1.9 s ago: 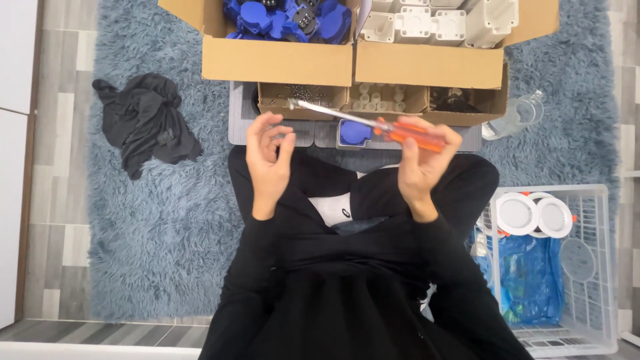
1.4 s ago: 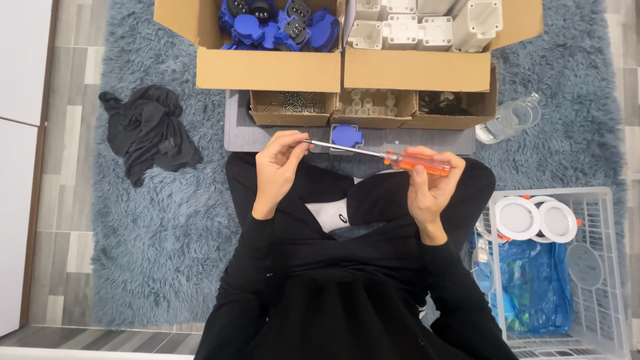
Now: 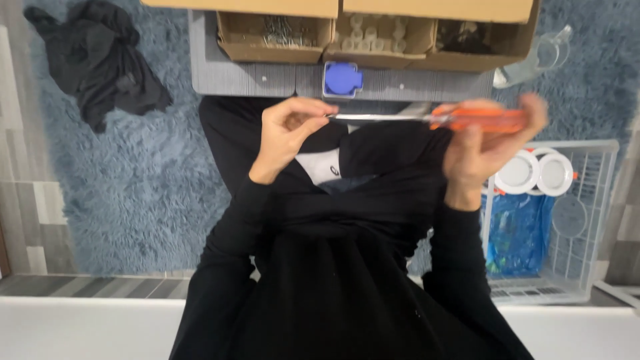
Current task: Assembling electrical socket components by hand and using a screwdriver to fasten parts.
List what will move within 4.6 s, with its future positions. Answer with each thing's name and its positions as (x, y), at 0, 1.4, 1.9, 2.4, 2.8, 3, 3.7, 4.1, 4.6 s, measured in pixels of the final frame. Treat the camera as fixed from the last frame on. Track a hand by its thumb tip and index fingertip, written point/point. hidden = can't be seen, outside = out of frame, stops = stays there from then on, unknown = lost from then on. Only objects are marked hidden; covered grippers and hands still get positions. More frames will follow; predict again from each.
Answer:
orange-handled screwdriver: (445, 119) (418, 61) (419, 64) (415, 60) (414, 61) (424, 63) (418, 58) (416, 66) (409, 63)
small metal screw: (329, 116) (358, 94) stops
left hand: (326, 124)/(321, 116) (357, 99)/(354, 82) stops
right hand: (470, 120)/(523, 97) (377, 44)/outside (414, 90)/(429, 7) (413, 78)/outside (398, 75)/(410, 10) (378, 59)/(423, 20) (380, 60)/(404, 11) (436, 75)/outside (360, 62)/(395, 17)

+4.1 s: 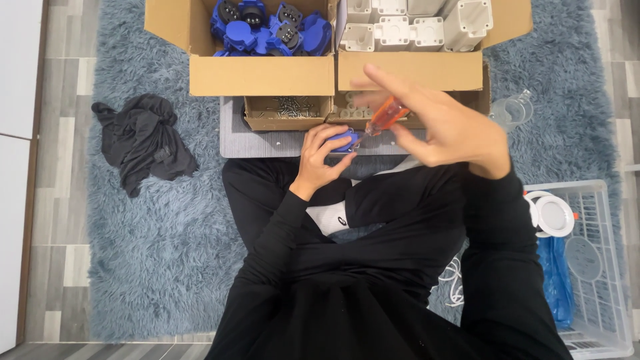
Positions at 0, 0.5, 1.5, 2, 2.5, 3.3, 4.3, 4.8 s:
orange-handled screwdriver: (383, 118) (380, 118) (376, 121) (370, 119) (374, 119) (381, 115) (370, 110) (332, 107)
right hand: (401, 124)/(369, 68) (346, 121)/(364, 90) (354, 128)/(351, 90) (360, 130)/(351, 92) (365, 131)/(362, 95) (379, 120)/(381, 77) (382, 113)/(404, 101) (328, 117)/(337, 105)

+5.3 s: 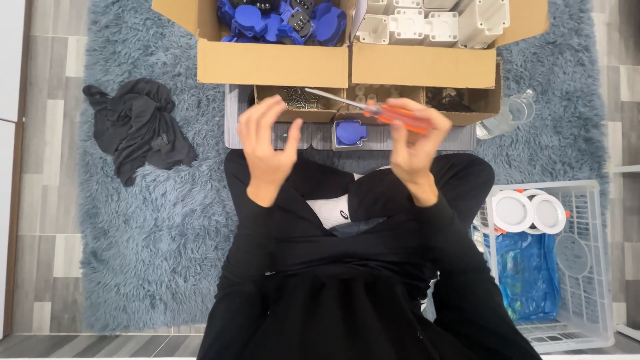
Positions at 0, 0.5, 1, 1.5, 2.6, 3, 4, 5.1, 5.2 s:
orange-handled screwdriver: (380, 112) (411, 122) (416, 123) (422, 134) (295, 141) (280, 120) (320, 116) (339, 126) (341, 128)
socket with blue cover and white base: (349, 134) (349, 134) (349, 134) (349, 134) (344, 133) (342, 137) stops
small metal screw: hidden (314, 95) (318, 100) (326, 127) (340, 153) (330, 140) (340, 142) (345, 146) (345, 146)
left hand: (301, 118)/(287, 103) (315, 97)/(319, 90) (319, 102)/(322, 94) (317, 125)/(330, 125) (315, 148)/(286, 120) (296, 123)/(248, 100) (338, 125)/(321, 100) (332, 121)/(356, 100) (350, 138)/(357, 102)
right hand: (394, 120)/(411, 110) (445, 133)/(459, 123) (456, 134)/(469, 123) (463, 140)/(479, 129) (347, 146)/(357, 124) (339, 153)/(353, 130) (335, 154)/(349, 130) stops

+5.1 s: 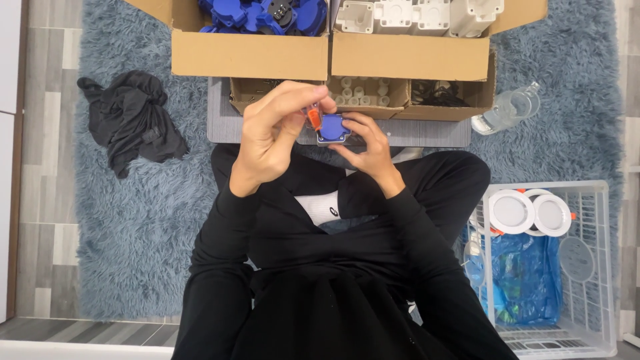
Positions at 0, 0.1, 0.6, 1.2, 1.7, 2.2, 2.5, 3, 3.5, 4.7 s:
orange-handled screwdriver: (314, 117) (315, 119) (314, 114) (320, 117) (321, 117) (321, 113) (324, 115) (330, 115) stops
left hand: (306, 112)/(330, 90) (326, 129)/(331, 92) (327, 123)/(329, 87) (314, 110)/(340, 91) (337, 128)/(340, 93) (330, 118)/(342, 89) (336, 124)/(341, 91) (333, 116)/(350, 87) (330, 115)/(349, 85) (340, 129)/(346, 96)

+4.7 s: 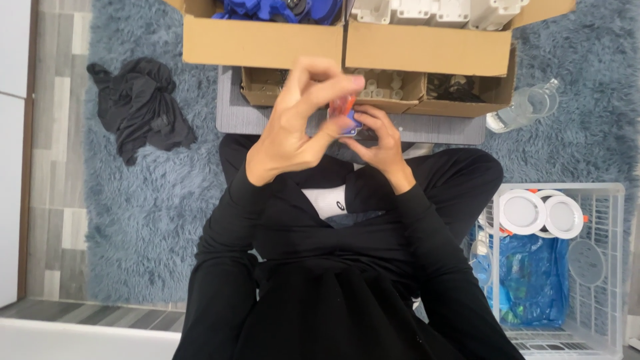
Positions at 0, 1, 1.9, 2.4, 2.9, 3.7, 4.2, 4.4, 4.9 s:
orange-handled screwdriver: (342, 105) (303, 110) (222, 102) (211, 110) (228, 153) (254, 154) (250, 152) (251, 149) (209, 113)
socket with blue cover and white base: (348, 123) (340, 132) (340, 136) (342, 129) (342, 105) stops
small metal screw: hidden (317, 129) (326, 115) (326, 115) (326, 115) (326, 115) (326, 115) (326, 115) hidden
small metal screw: hidden hidden hidden hidden (340, 131) (353, 145) (354, 148) (355, 149) (310, 113)
left hand: (351, 120)/(358, 86) (314, 125)/(308, 84) (230, 103)/(187, 95) (221, 105)/(184, 98) (229, 161)/(151, 150) (254, 158)/(177, 135) (249, 154)/(168, 131) (252, 151)/(171, 126) (231, 117)/(137, 99)
right hand: (342, 140)/(356, 115) (344, 149)/(352, 128) (344, 151)/(354, 131) (345, 146)/(356, 125) (346, 147)/(351, 118) (361, 145)/(362, 140) (362, 149)/(366, 145) (360, 150)/(365, 150) (328, 137)/(329, 125)

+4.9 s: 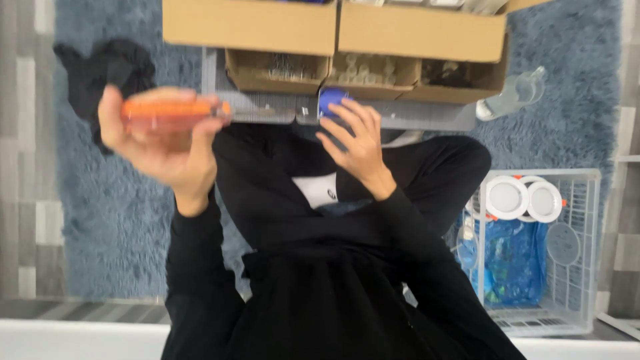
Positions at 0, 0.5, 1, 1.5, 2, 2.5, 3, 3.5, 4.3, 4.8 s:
orange-handled screwdriver: (195, 111) (249, 86) (282, 54) (322, 37) (317, 39) (321, 47) stops
small metal screw: (305, 111) (306, 111) (316, 93) (321, 94) (320, 100) stops
left hand: (219, 114)/(112, 96) (274, 91)/(212, 59) (310, 71)/(268, 19) (318, 19)/outside (335, 54)/outside (331, 40)/outside (326, 43)/outside (318, 32)/outside (324, 36)/outside (327, 44)/(333, 9)
right hand: (320, 133)/(321, 120) (318, 135)/(323, 128) (313, 127)/(323, 125) (318, 116)/(322, 119) stops

